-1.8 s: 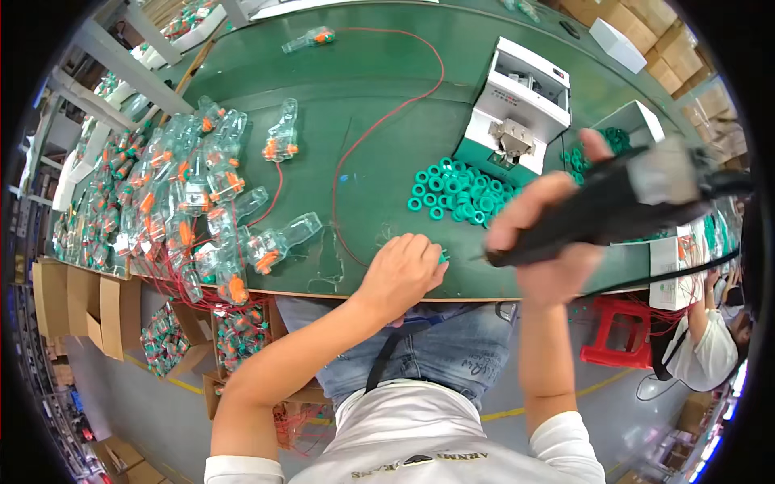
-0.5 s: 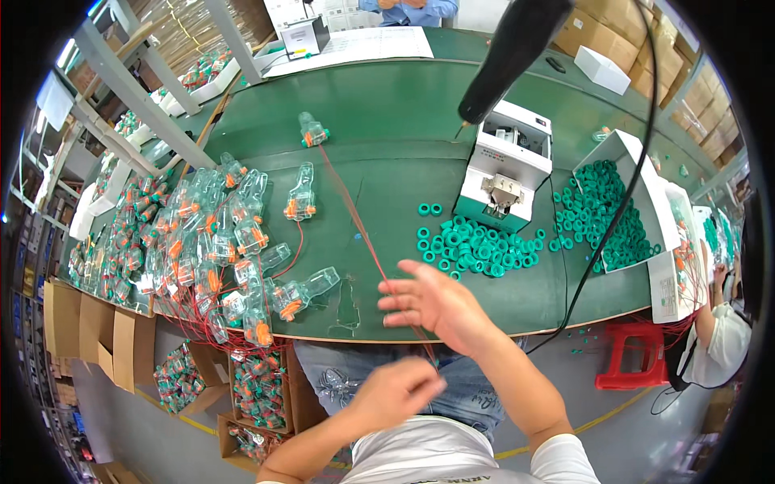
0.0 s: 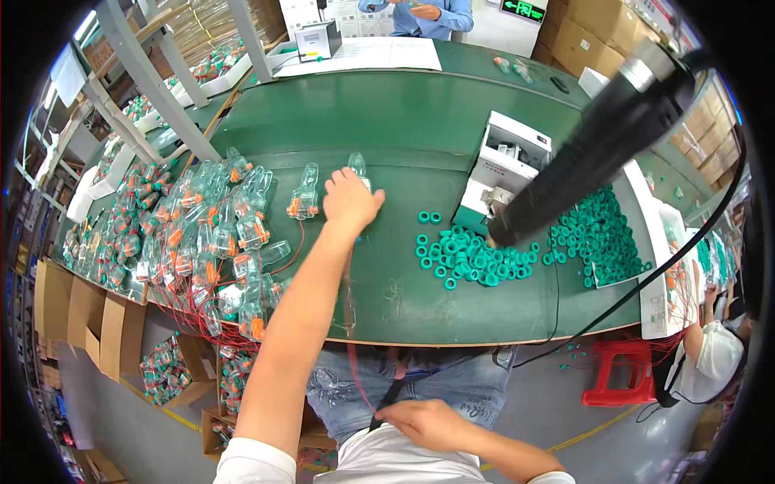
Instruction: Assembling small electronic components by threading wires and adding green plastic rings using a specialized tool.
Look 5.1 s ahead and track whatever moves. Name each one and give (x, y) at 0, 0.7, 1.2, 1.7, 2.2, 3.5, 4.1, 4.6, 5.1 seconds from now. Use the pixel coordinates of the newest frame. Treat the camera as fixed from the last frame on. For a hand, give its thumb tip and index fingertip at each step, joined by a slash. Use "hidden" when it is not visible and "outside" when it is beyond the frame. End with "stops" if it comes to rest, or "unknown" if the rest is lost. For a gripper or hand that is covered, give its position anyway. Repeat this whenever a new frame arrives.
clear plastic toy with red cord: (357, 173) (370, 273) (401, 336) (362, 292) (407, 363) (396, 379) (407, 322) (402, 310) (390, 390)
left hand: (378, 193)/(345, 173) (379, 303)/(362, 270) (395, 359)/(395, 322) (343, 310)/(377, 282) (394, 392)/(385, 359) (362, 399)/(354, 385) (399, 352)/(399, 310) (408, 331)/(400, 302) (408, 419)/(412, 397)
right hand: (393, 421)/(382, 410) (417, 372)/(413, 369) (462, 318)/(462, 309) (432, 410)/(426, 405) (443, 333)/(441, 320) (409, 391)/(408, 386) (413, 394)/(414, 387) (410, 370)/(421, 355) (429, 394)/(437, 382)

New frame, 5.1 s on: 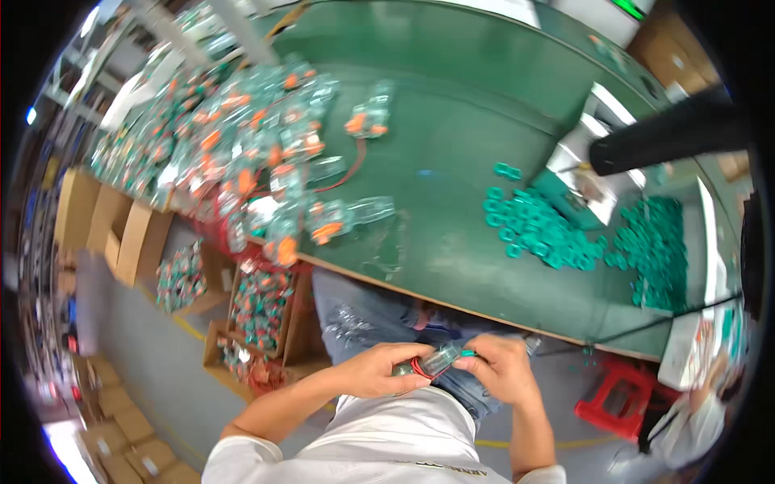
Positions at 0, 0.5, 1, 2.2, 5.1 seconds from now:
clear plastic toy with red cord: (430, 362) (258, 334) hidden hidden hidden
clear plastic toy with red cord: (371, 113) (371, 113) (371, 113) (507, 26) (418, 119)
left hand: (426, 387)/(436, 362) (248, 326)/(257, 324) (324, 269)/(316, 249) (361, 187)/(337, 159) (411, 214)/(414, 212)
right hand: (456, 365)/(467, 353) (451, 354)/(450, 351) (365, 193)/(359, 183) outside outside/(405, 14)

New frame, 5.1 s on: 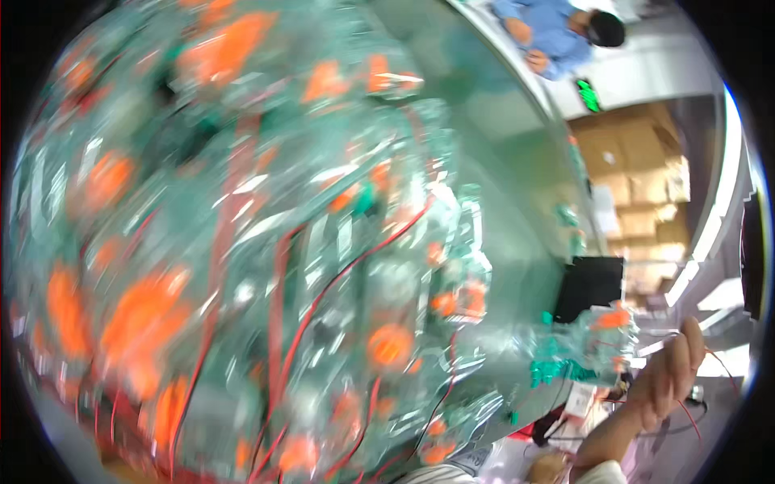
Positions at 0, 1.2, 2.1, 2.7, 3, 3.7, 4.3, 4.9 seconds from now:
clear plastic toy with red cord: (593, 339) (526, 300) stops
clear plastic toy with red cord: hidden (575, 208) (575, 208) (575, 208) (575, 208) (533, 167) (559, 204) (611, 351)
clear plastic toy with red cord: (466, 426) (466, 426) (466, 426) (466, 426) (460, 439) (476, 404) (489, 371) (489, 371)
left hand: (332, 270)/(332, 264) (271, 361)/(262, 354) unknown
right hand: (701, 349)/(693, 365) (555, 428)/(490, 399) outside (451, 287)/(468, 254) (447, 409)/(478, 370) (502, 363)/(515, 326) (598, 285)/(585, 262) (493, 440)/(494, 424)

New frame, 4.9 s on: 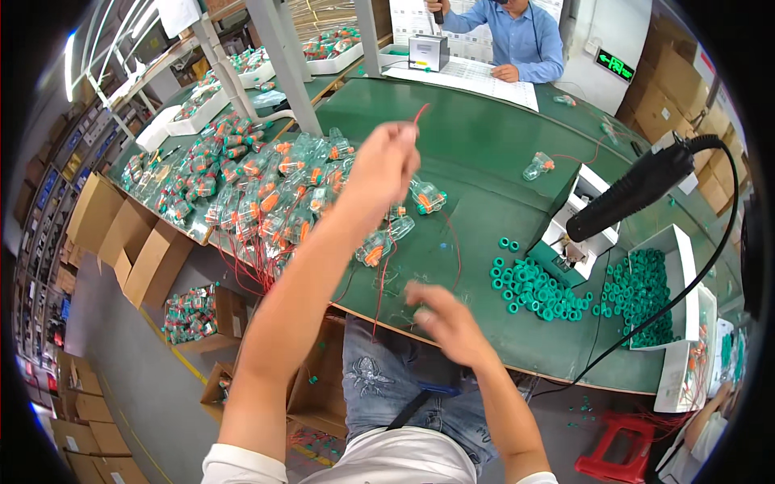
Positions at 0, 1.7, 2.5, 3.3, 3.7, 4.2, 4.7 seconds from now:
black electric screwdriver: (630, 194) (627, 199) (572, 278) (654, 173) stops
clear plastic toy with red cord: (424, 194) (437, 194) (437, 194) (437, 194) (461, 205) (444, 267) (447, 314)
left hand: (425, 146)/(425, 157) (497, 336)/(502, 322) (500, 334)/(498, 320) (487, 267)/(477, 252) (457, 200)/(459, 198) (443, 297)/(437, 263) (423, 347)/(441, 316)
right hand: (417, 320)/(412, 299) (628, 202)/(625, 190) (563, 317)/(556, 249) (664, 357)/(675, 331) (487, 318)/(509, 292) (451, 355)/(457, 348) (437, 389)/(435, 383)

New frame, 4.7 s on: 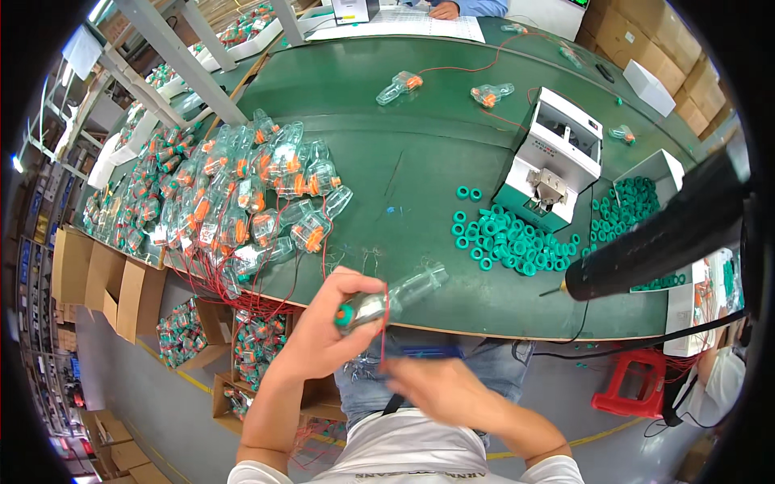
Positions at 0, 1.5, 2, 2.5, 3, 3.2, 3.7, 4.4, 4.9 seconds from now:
clear plastic toy with red cord: (390, 299) (407, 391) (404, 304) (414, 308) (396, 395) (321, 388) (310, 374) (336, 383) (336, 383)
left hand: (374, 339)/(384, 302) (379, 381)/(359, 368) (414, 334)/(420, 286) (420, 323)/(409, 285) (387, 414)/(392, 374) (322, 384)/(327, 380) (314, 368)/(302, 370) (308, 320)/(308, 317) (301, 311)/(302, 306)
right hand: (404, 380)/(401, 374) (414, 381)/(416, 375) (426, 372)/(420, 362) (426, 345)/(435, 334) (413, 386)/(423, 378) (386, 390)/(389, 384) (404, 383)/(406, 374) (437, 391)/(439, 385) (438, 385)/(441, 378)

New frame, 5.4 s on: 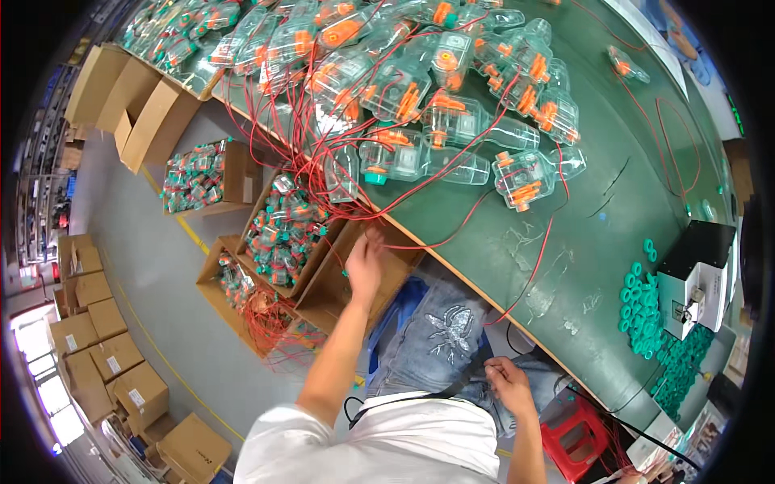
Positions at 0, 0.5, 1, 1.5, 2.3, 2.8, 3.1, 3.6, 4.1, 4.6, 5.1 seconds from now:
clear plastic toy with red cord: (544, 10) (544, 10) (544, 10) (544, 10) (544, 10) (544, 10) (544, 10) (544, 10) (544, 10) (544, 10) outside
left hand: (375, 240)/(369, 228) (361, 188)/(356, 174) (325, 175)/(321, 166) (213, 196)/(219, 191) (268, 206)/(281, 192) (367, 227)/(366, 220) (363, 276)/(369, 255) (365, 293)/(368, 279) (381, 220)/(381, 212) (406, 353)/(414, 321) outside
right hand: (488, 372)/(488, 367) (476, 363)/(477, 358) (479, 364)/(478, 361) (474, 359)/(475, 354) (471, 354)/(473, 349) (481, 362)/(480, 357) (487, 370)/(486, 365) (487, 369)/(487, 364) (489, 369)/(489, 365) (476, 396)/(481, 380) (559, 326)/(566, 314)

